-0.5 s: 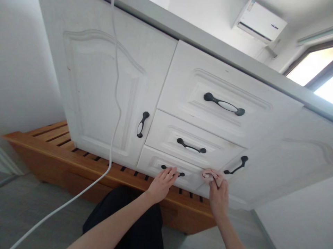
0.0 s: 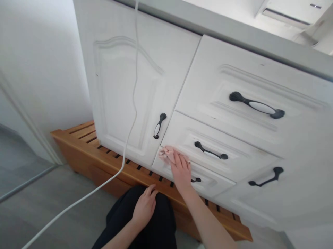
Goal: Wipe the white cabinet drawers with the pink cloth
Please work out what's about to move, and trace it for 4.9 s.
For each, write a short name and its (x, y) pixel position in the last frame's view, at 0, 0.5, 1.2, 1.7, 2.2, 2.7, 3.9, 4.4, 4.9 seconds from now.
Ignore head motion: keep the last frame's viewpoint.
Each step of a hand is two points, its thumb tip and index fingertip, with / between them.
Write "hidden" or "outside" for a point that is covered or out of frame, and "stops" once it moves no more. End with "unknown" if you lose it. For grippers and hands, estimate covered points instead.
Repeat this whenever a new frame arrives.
pink cloth: (170, 154) (163, 164) (202, 194) (158, 153) (156, 158) (170, 180) outside outside outside
left hand: (150, 199)/(158, 192) (152, 196)/(157, 192) (153, 198)/(157, 193) (152, 197)/(156, 193) (152, 196)/(156, 193) (153, 196)/(156, 193) outside/(192, 241) outside/(209, 243) outside/(206, 243)
right hand: (172, 165)/(169, 157) (167, 173)/(162, 167) (212, 210)/(205, 192) (157, 165)/(155, 156) (156, 168)/(155, 162) (174, 185)/(171, 179) outside outside outside/(224, 241)

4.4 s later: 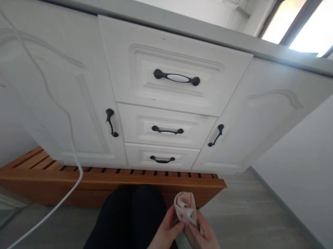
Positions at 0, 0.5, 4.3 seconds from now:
pink cloth: (186, 211) (183, 217) (154, 172)
left hand: (184, 224)/(184, 203) (179, 209)/(181, 204) (133, 200)/(131, 193)
right hand: (190, 223)/(186, 211) (193, 220)/(197, 196) (156, 176)/(156, 167)

